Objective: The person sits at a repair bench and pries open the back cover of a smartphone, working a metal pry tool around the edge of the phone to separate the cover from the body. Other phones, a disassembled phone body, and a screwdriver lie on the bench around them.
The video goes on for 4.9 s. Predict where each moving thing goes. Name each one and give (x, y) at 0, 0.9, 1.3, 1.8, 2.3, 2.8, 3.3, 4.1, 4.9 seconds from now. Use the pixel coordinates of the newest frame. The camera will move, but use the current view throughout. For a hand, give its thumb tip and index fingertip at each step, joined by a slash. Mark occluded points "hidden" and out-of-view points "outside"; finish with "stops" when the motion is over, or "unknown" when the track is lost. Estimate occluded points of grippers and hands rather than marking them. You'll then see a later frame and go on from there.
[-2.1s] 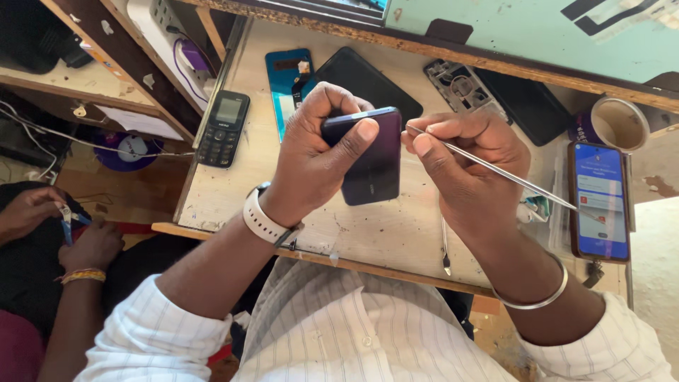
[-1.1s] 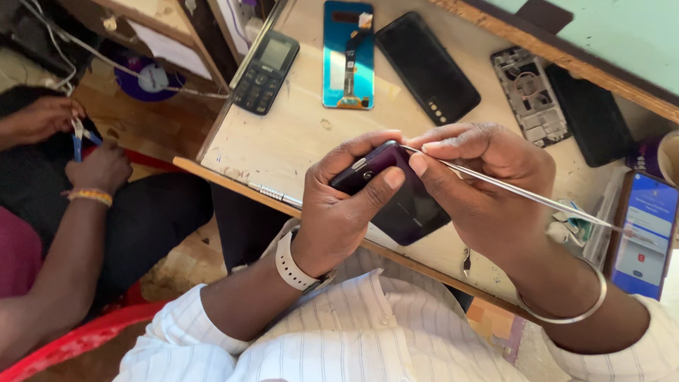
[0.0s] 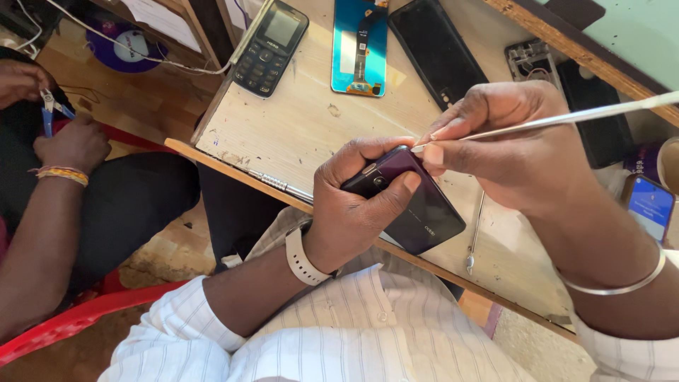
dark purple smartphone: (412, 204) (410, 213) (407, 201) (422, 187) (417, 183) (424, 211) (404, 190) (407, 193) (407, 195)
long metal pry tool: (546, 122) (532, 97) (531, 151) (475, 107) (499, 130) (547, 174) (601, 153) (586, 129) (422, 35)
left hand: (415, 180)/(410, 147) (415, 201)/(404, 172) (411, 178)/(411, 158) (417, 153)/(423, 135) (413, 151)/(415, 127) (429, 193)/(432, 141) (398, 133)/(442, 125) (361, 125)/(440, 124) (360, 123)/(431, 125)
right hand: (437, 153)/(446, 144) (446, 167)/(448, 153) (444, 162)/(455, 151) (449, 113)/(455, 116) (458, 120)/(462, 110) (462, 151)/(498, 125) (502, 146)/(533, 128) (465, 134)/(484, 132) (422, 87)/(408, 82)

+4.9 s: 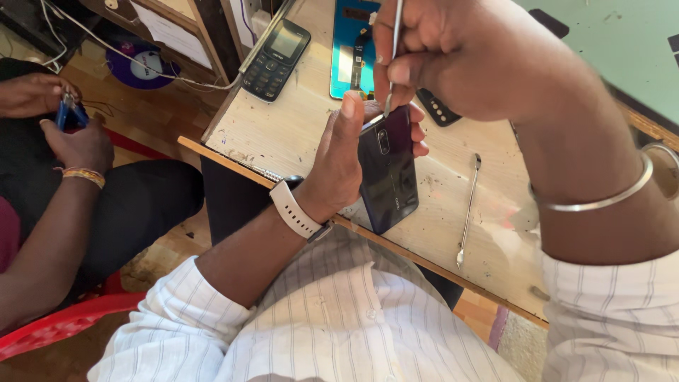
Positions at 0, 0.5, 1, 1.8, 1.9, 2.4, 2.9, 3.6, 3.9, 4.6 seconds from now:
long metal pry tool: (398, 21) (369, 20) (448, 31) (359, 14) (354, 15) (343, 22) (342, 30) (396, 25) (485, 34) (547, 50)
left hand: (344, 97)/(411, 109) (347, 105)/(416, 115) (348, 101)/(419, 112) (352, 99)/(413, 111) (352, 99)/(416, 111) (360, 108)/(421, 111) (361, 118)/(423, 126) (363, 118)/(429, 127) (365, 108)/(433, 123) (364, 103)/(431, 123)
right hand: (400, 69)/(387, 63) (385, 67)/(375, 72) (425, 79)/(416, 83) (382, 73)/(371, 71) (380, 75)/(373, 74) (381, 88)/(367, 91) (382, 96)/(377, 98) (402, 94)/(390, 93) (440, 88)/(445, 76) (451, 97)/(448, 101)

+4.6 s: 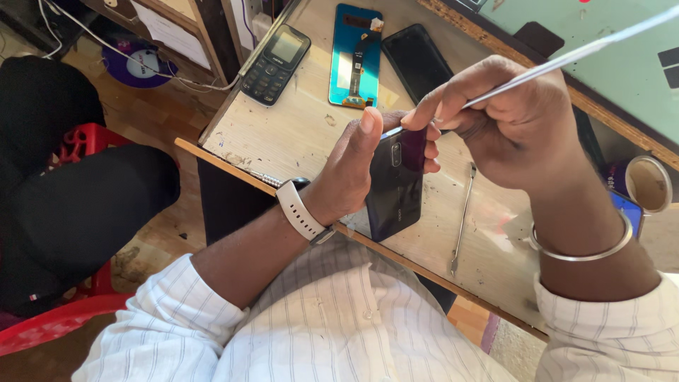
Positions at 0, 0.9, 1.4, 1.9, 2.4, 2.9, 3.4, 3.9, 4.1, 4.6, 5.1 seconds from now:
long metal pry tool: (546, 68) (380, 43) (465, 36) (479, 86) (408, 29) (392, 33) (395, 26) (394, 28) (394, 24) (397, 17) (407, 20)
left hand: (364, 115)/(429, 134) (380, 129)/(440, 139) (378, 128)/(440, 143) (379, 126)/(434, 139) (384, 130)/(439, 139) (375, 117)/(423, 135) (374, 114)/(424, 133) (378, 116)/(430, 131) (384, 117)/(435, 135) (385, 111)/(434, 132) (389, 120)/(440, 131)
right hand: (450, 110)/(447, 114) (399, 108)/(404, 114) (434, 103)/(429, 97) (446, 110)/(429, 115) (435, 111)/(411, 109) (398, 109)/(400, 95) (396, 114)/(405, 93) (402, 104)/(407, 105) (408, 115)/(418, 101) (409, 109)/(421, 97) (413, 113)/(427, 99)

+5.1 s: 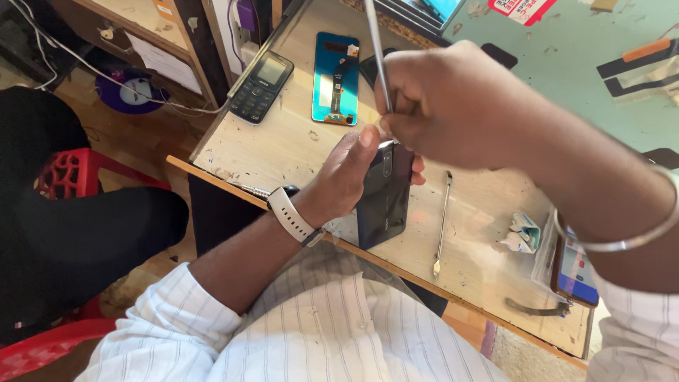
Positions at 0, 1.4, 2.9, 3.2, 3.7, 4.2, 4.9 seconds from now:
dark purple smartphone: (383, 194) (428, 187) (435, 183) (436, 184) (436, 183) (439, 184) (450, 190)
long metal pry tool: (377, 42) (536, 104) (635, 240) (593, 165) (585, 151) (522, 88) (536, 94)
left hand: (365, 133)/(416, 142) (455, 201)/(437, 162) (460, 184)/(433, 163) (464, 184)/(434, 163) (464, 183)/(434, 164) (458, 184)/(439, 161) (464, 185)/(449, 173)
right hand: (388, 126)/(400, 112) (453, 150)/(469, 149) (540, 257)/(539, 240) (493, 169)/(507, 162) (474, 168)/(488, 158) (461, 140)/(466, 132) (473, 150)/(476, 143)

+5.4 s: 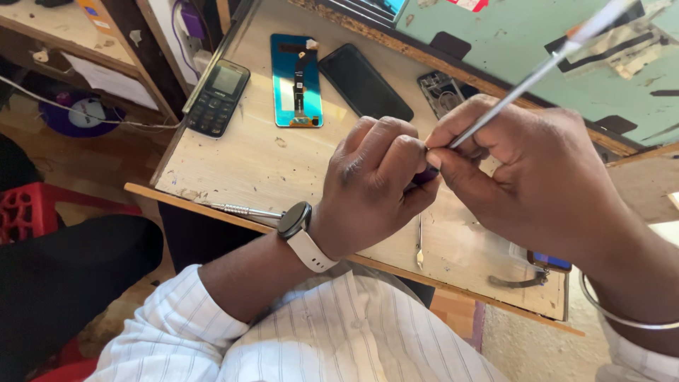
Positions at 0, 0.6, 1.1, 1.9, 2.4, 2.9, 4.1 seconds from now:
dark purple smartphone: (422, 177) (420, 172) (409, 171) (409, 184) (424, 172) (389, 171) (417, 191)
long metal pry tool: (525, 84) (545, 110) (528, 82) (530, 111) (545, 113) (551, 148) (537, 172)
left hand: (431, 172)/(412, 165) (431, 170)/(413, 161) (432, 168)/(408, 157) (431, 185)/(410, 175) (438, 178)/(417, 169) (420, 188)/(422, 174) (409, 205)/(413, 198)
right hand: (440, 158)/(447, 145) (440, 160)/(440, 149) (432, 154)/(425, 147) (440, 163)/(434, 160) (445, 165)/(439, 160) (444, 175)/(440, 166) (443, 198)/(445, 189)

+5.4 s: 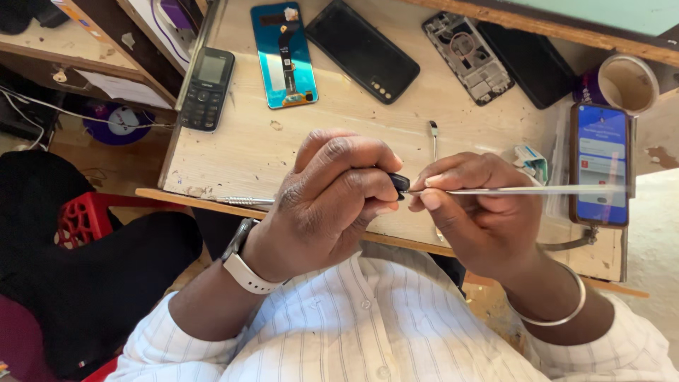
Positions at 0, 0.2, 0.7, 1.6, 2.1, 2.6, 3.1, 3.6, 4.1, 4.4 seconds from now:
dark purple smartphone: (393, 184) (392, 182) (386, 188) (365, 168) (361, 165) (326, 73) (350, 85) (358, 102) (355, 101) (355, 107)
long metal pry tool: (515, 191) (503, 212) (464, 140) (462, 148) (448, 123) (460, 83) (481, 90) (480, 103) (483, 101) (465, 75)
left hand: (396, 205)/(386, 191) (399, 202)/(385, 190) (404, 213)/(382, 198) (398, 177)/(358, 175) (391, 162)/(350, 164) (343, 15)/outside (375, 38)/outside (375, 63)/(317, 23) (377, 64)/(332, 18) (381, 66)/(342, 24)
right hand: (427, 196)/(435, 183) (424, 199)/(431, 186) (423, 172)/(416, 172) (400, 173)/(401, 167) (393, 161)/(394, 156) (378, 104)/(373, 84) (380, 89)/(385, 87) (381, 96)/(389, 93) (401, 98)/(407, 97) (403, 90)/(405, 93)

